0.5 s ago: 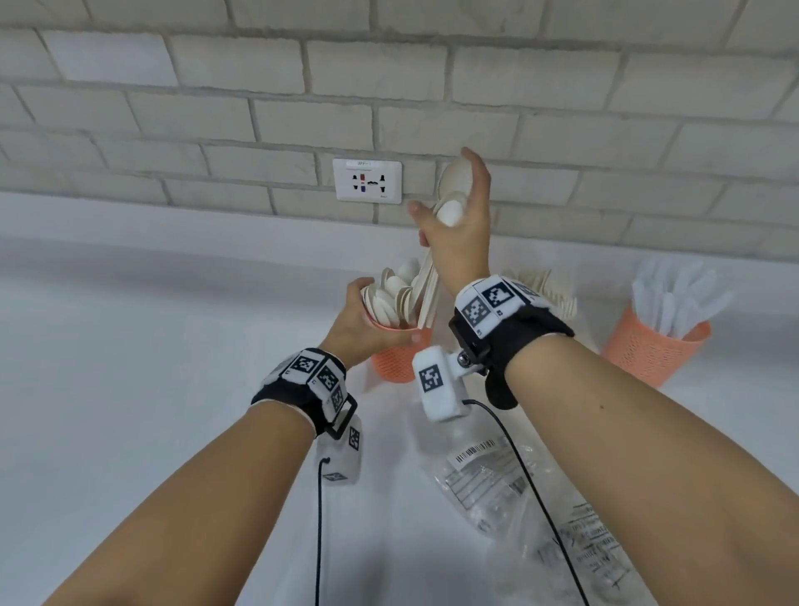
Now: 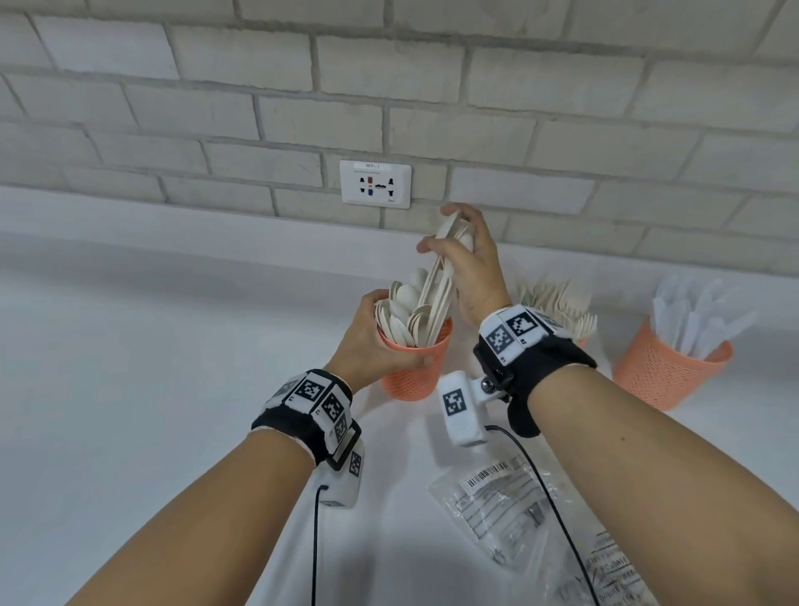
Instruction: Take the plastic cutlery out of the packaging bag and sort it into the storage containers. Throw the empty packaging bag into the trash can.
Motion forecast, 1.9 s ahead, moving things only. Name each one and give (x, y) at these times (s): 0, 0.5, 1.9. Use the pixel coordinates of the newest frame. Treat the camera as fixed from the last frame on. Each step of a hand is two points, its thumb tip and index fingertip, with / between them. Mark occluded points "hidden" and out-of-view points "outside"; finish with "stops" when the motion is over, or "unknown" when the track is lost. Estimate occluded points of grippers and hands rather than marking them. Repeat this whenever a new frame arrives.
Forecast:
bunch of white plastic spoons: (442, 275) (442, 302) hidden
clear plastic packaging bag: (524, 522) (524, 522) (593, 539)
left hand: (428, 364)/(394, 296) (428, 364)/(388, 291) outside/(560, 517)
right hand: (426, 243)/(438, 213) (423, 301)/(420, 253) outside/(593, 490)

